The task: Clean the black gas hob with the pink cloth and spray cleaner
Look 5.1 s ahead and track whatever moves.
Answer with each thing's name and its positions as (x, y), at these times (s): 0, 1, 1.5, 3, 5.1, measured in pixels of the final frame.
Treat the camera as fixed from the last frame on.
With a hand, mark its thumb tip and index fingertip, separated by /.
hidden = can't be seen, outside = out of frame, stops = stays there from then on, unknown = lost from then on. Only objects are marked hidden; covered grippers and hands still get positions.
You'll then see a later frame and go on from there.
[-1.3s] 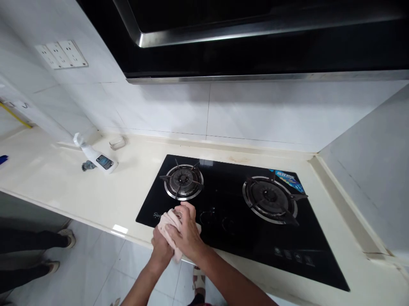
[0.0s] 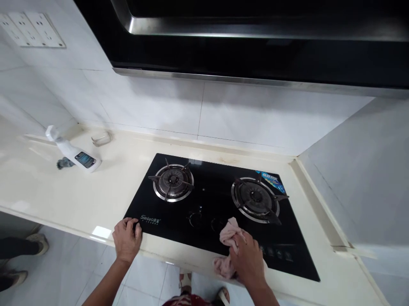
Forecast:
pink cloth: (233, 247) (207, 202) (221, 204) (328, 261) outside
left hand: (138, 223)/(137, 221) (137, 225)/(137, 222) (138, 223)/(137, 221) (139, 219)/(136, 219) (156, 217)/(154, 206)
right hand: (236, 245)/(233, 237) (210, 214)/(209, 201) (233, 218)/(223, 210) (323, 262)/(329, 259) outside

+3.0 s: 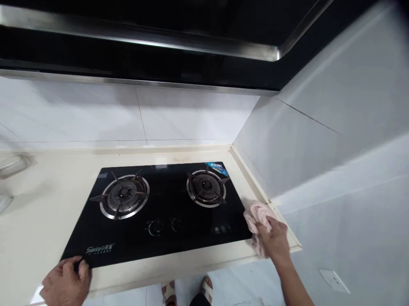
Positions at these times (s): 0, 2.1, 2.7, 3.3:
pink cloth: (259, 223) (292, 257) (263, 239) (148, 264)
left hand: (83, 259)/(80, 261) (107, 247)/(104, 235) (109, 250)/(102, 243) (106, 257)/(107, 247)
right hand: (257, 225)/(261, 221) (301, 260)/(292, 248) (250, 247)/(263, 234) (133, 285)/(135, 255)

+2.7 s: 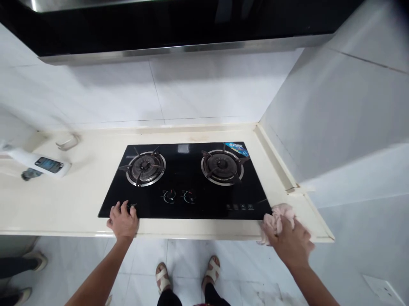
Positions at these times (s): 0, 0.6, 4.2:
pink cloth: (279, 221) (161, 221) (51, 223)
left hand: (132, 206)/(127, 201) (130, 211)/(131, 205) (54, 233)/(59, 215)
right hand: (262, 226)/(280, 217) (149, 234)/(151, 213) (134, 216)/(140, 211)

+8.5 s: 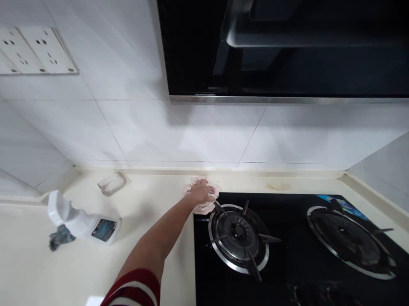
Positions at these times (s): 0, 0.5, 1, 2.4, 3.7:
pink cloth: (203, 196) (196, 219) (171, 256) (168, 244) (188, 240)
left hand: (215, 201)/(214, 195) (206, 232)/(208, 225) (160, 297)/(161, 269) outside outside

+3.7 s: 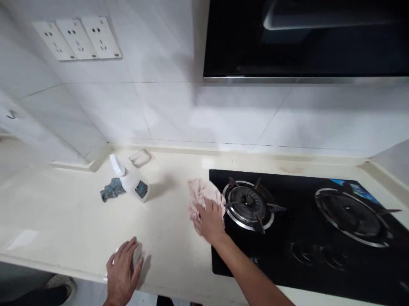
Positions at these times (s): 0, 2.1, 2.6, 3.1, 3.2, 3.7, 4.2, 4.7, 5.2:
pink cloth: (206, 202) (291, 214) (287, 197) (277, 193) (279, 195) (245, 172) (258, 177) (306, 212) (296, 207)
right hand: (195, 219)/(196, 206) (294, 195)/(291, 188) (273, 175)/(273, 174) (263, 178)/(260, 175) (263, 178)/(262, 175) (217, 177)/(216, 175) (246, 172)/(249, 172) (288, 213)/(286, 211) (290, 202)/(286, 195)

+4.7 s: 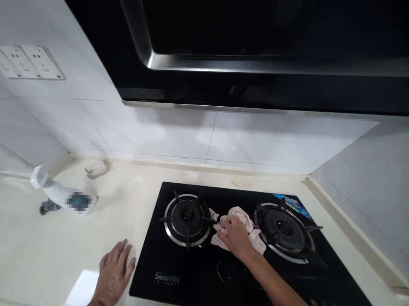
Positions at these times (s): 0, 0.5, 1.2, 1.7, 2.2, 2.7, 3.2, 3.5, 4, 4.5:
pink cloth: (238, 229) (231, 224) (234, 242) (220, 243) (188, 275) (170, 267) (195, 292) (176, 296) (190, 298) (191, 300)
left hand: (131, 259)/(132, 247) (207, 282)/(214, 263) (210, 291)/(211, 257) (220, 272)/(225, 239) (173, 305)/(183, 284) (152, 292)/(170, 275) (170, 289)/(176, 287) (152, 262)/(156, 262) (158, 269)/(167, 258) (160, 274)/(167, 267)
right hand: (221, 231)/(222, 228) (225, 219)/(225, 212) (218, 253)/(215, 240) (228, 236)/(223, 234) (181, 278)/(186, 261) (160, 299)/(174, 261) unknown

